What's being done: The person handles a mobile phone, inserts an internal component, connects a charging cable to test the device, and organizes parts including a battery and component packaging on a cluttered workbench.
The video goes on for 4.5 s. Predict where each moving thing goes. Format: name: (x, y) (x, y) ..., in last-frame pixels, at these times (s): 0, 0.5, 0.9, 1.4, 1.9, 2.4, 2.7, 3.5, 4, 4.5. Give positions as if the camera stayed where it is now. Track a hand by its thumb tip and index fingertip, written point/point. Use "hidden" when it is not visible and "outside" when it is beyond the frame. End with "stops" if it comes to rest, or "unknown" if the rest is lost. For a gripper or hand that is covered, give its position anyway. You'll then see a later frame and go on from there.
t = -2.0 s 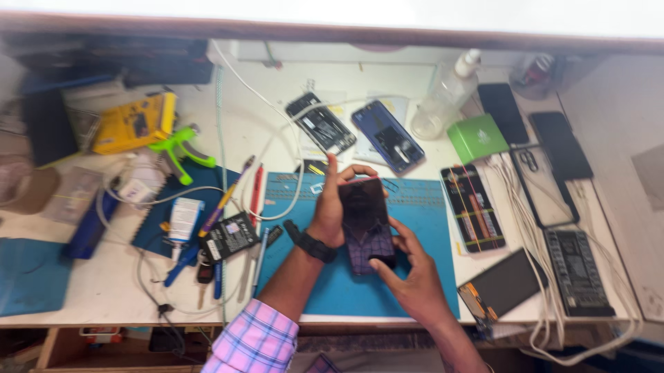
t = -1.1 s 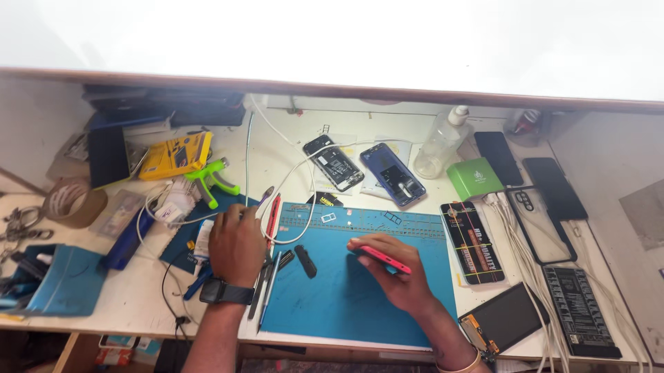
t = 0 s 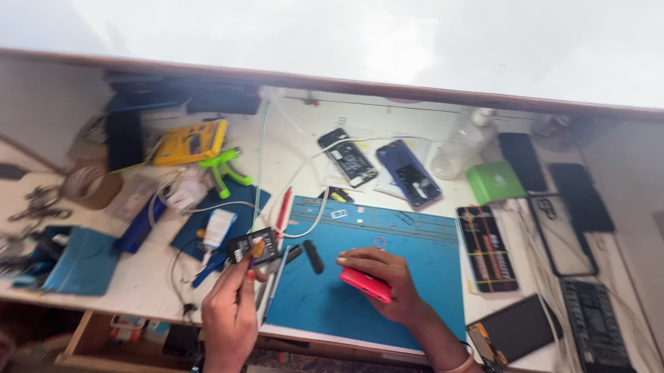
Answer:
yellow and purple toothbrush: (247, 261) (420, 153) (461, 121) (267, 243) (250, 288) (262, 250) (263, 258) (260, 269) (229, 202) (248, 116)
clear spray bottle: (462, 146) (462, 146) (466, 145) (309, 244) (287, 307) (288, 301) (288, 301) (299, 297) (285, 241) (271, 140)
left hand: (250, 273)/(255, 253) (439, 161)/(430, 144) (481, 124)/(476, 114) (304, 218)/(304, 200) (283, 289)/(279, 249) (260, 262)/(284, 240) (281, 270)/(295, 248) (305, 292)/(288, 270) (266, 205)/(258, 193) (270, 112)/(257, 107)

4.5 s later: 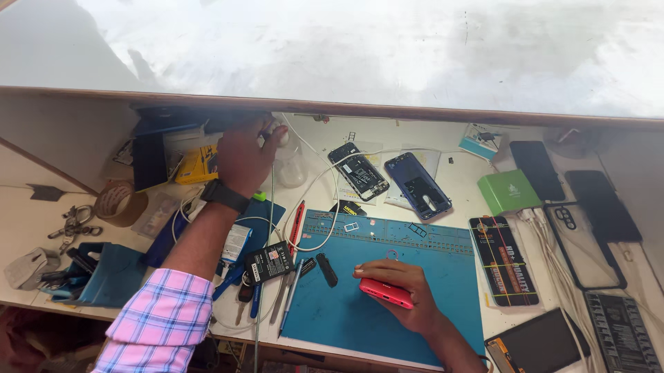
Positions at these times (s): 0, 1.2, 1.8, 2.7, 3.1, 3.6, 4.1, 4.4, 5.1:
red-cased smartphone: (386, 293) (407, 272) (429, 267) (424, 273) (428, 273) (424, 276) stops
yellow and purple toothbrush: (265, 133) (350, 283) (363, 286) (379, 267) (403, 281) stops
left hand: (285, 129)/(272, 124) (356, 288)/(355, 256) (374, 288)/(371, 274) (387, 267)/(408, 236) (402, 284)/(425, 258) (405, 287)/(428, 267) (400, 289)/(424, 261) stops
right hand: (367, 294)/(358, 273) (398, 268)/(391, 242) (413, 260)/(412, 237) (411, 269)/(411, 246) (416, 267)/(412, 240) (414, 270)/(411, 243) stops

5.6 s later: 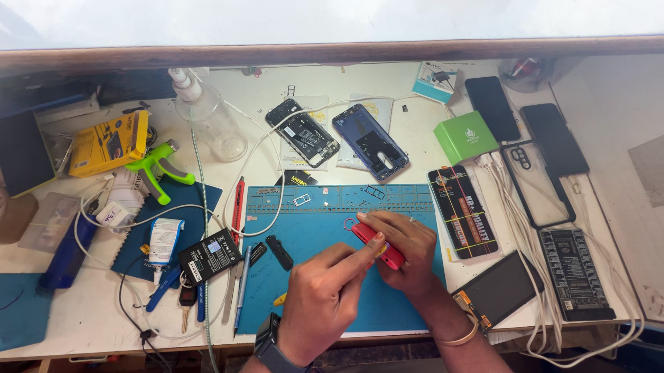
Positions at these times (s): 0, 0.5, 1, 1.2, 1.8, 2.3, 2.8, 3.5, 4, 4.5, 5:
red-cased smartphone: (379, 246) (380, 244) (381, 242) (378, 245) (380, 246) (377, 247) (383, 251) (377, 249) (377, 249) (377, 251) (406, 231)
yellow and purple toothbrush: (358, 261) (338, 267) (363, 285) (343, 274) (367, 287) (326, 270) (335, 262) (350, 273) (345, 276) (342, 278) (233, 282)
left hand: (362, 267)/(382, 235) (363, 267)/(380, 237) (379, 285)/(405, 257) (361, 273)/(386, 242) (382, 293)/(406, 265) (353, 267)/(376, 237) (344, 256)/(360, 221) (360, 272)/(380, 246) (360, 275)/(383, 243) (361, 280)/(381, 248) (258, 260)/(266, 230)
right hand: (367, 239)/(364, 212) (371, 239)/(363, 212) (364, 242)/(367, 211) (362, 253)/(364, 212) (363, 243)/(364, 212) (365, 242)/(364, 216) (368, 244)/(364, 216) (368, 246)/(363, 216) (360, 257)/(363, 218) (362, 256)/(363, 220) (386, 223)/(383, 205)

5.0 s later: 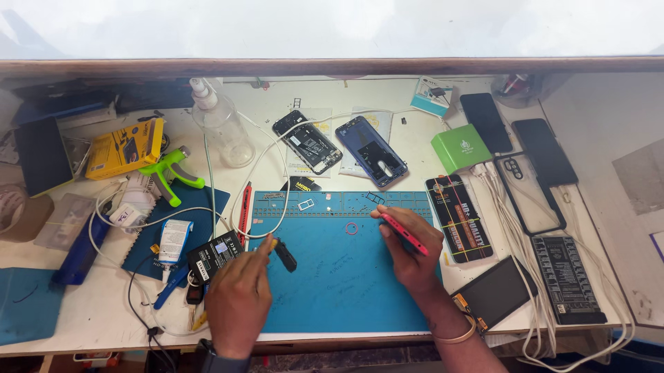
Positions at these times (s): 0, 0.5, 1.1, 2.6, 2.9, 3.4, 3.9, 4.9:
red-cased smartphone: (403, 233) (378, 242) (337, 301) (332, 300) (336, 292) (335, 280) (325, 277) (350, 276)
white charging cable: hidden hidden hidden (435, 354) (382, 334) (377, 322) (375, 319) (364, 359)
left hand: (262, 262)/(270, 233) (344, 272)/(356, 267) (307, 264)/(356, 260) (288, 264)/(344, 266) (281, 257)/(340, 256) (282, 248)/(337, 245) (283, 252)/(333, 244) (307, 235)/(368, 254)
right hand: (383, 226)/(381, 209) (422, 223)/(386, 199) (409, 361)/(390, 346) (432, 356)/(424, 332) (390, 337)/(388, 323) (381, 325)/(385, 315) (377, 324)/(381, 315) (384, 267)/(366, 254)

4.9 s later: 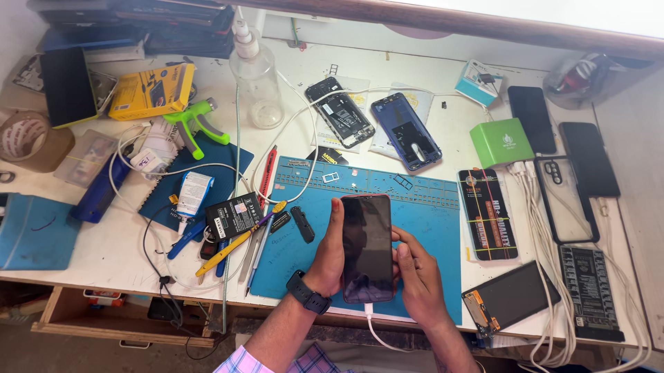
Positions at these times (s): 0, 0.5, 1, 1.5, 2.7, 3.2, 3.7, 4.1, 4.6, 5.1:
white charging cable: (373, 327) (373, 327) (373, 327) (373, 327) (373, 327) (373, 327) (384, 319) (384, 324) (386, 327) (387, 330)
left hand: (331, 199)/(389, 229) (326, 201)/(386, 225) (329, 201)/(385, 217) (329, 200)/(379, 213) (318, 202)/(386, 233) (314, 193)/(387, 221) (322, 198)/(393, 223) (326, 203)/(396, 233) (323, 210)/(396, 240) (330, 213)/(401, 242)
right hand: (404, 245)/(384, 230) (402, 246)/(384, 229) (402, 246)/(384, 230) (401, 247)/(384, 229) (405, 251)/(385, 229) (407, 287)/(400, 266) (384, 306)/(370, 308) (381, 309)/(368, 311) (381, 312)/(372, 310) (383, 314)/(372, 313)

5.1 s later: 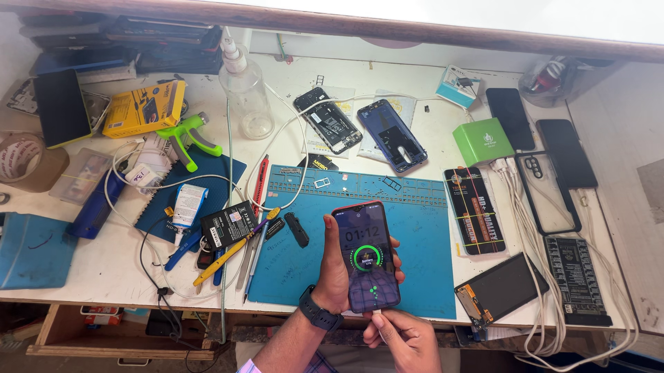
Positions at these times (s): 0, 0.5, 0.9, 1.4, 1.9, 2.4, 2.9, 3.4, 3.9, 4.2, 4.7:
right hand: (378, 316)/(368, 316) (400, 307)/(379, 306) (407, 299)/(380, 295) (380, 322)/(372, 315) (379, 322)/(371, 316) (382, 323)/(371, 315) (383, 326)/(374, 325) (383, 325)/(374, 323) (382, 328)/(374, 322) (389, 327)/(380, 329) (383, 329)/(374, 329)

